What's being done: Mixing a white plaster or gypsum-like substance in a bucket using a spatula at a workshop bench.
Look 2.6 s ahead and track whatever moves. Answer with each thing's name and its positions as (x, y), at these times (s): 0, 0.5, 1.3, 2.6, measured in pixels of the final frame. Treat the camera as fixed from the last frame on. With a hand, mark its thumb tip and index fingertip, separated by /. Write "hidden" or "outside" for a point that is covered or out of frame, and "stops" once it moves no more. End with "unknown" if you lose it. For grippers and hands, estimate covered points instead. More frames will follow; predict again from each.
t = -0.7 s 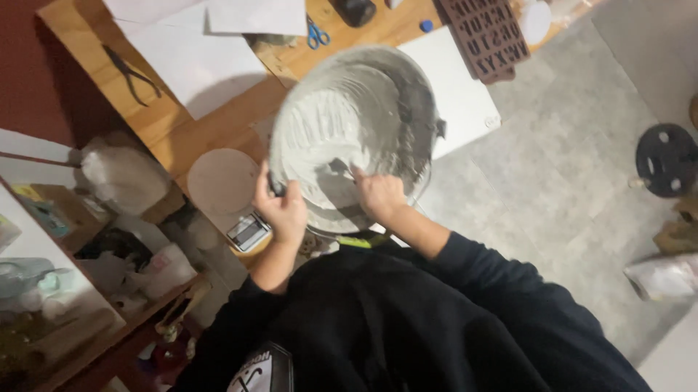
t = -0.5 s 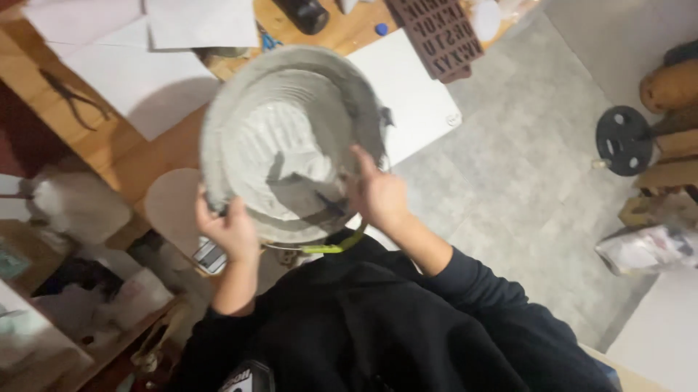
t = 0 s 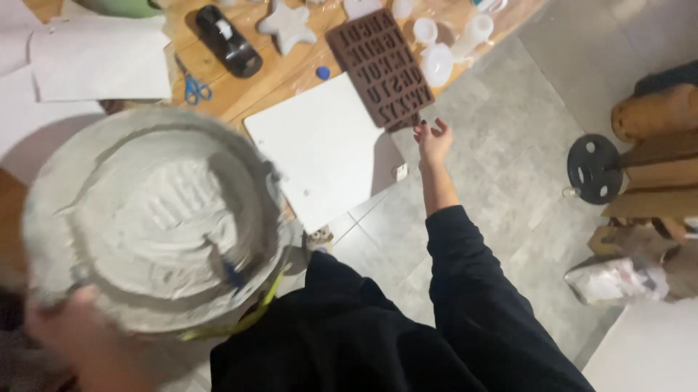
plaster-coated bucket: (156, 221) (158, 222) (160, 223) (180, 230)
blue-handled spatula: (227, 267) (234, 260) (243, 253) (239, 257)
brown silicone alphabet mold: (378, 68) (369, 54) (338, 125) (287, 151)
right hand: (424, 119)/(436, 116) (410, 57)/(438, 52) (380, 158)/(405, 143) (247, 265)/(259, 247)

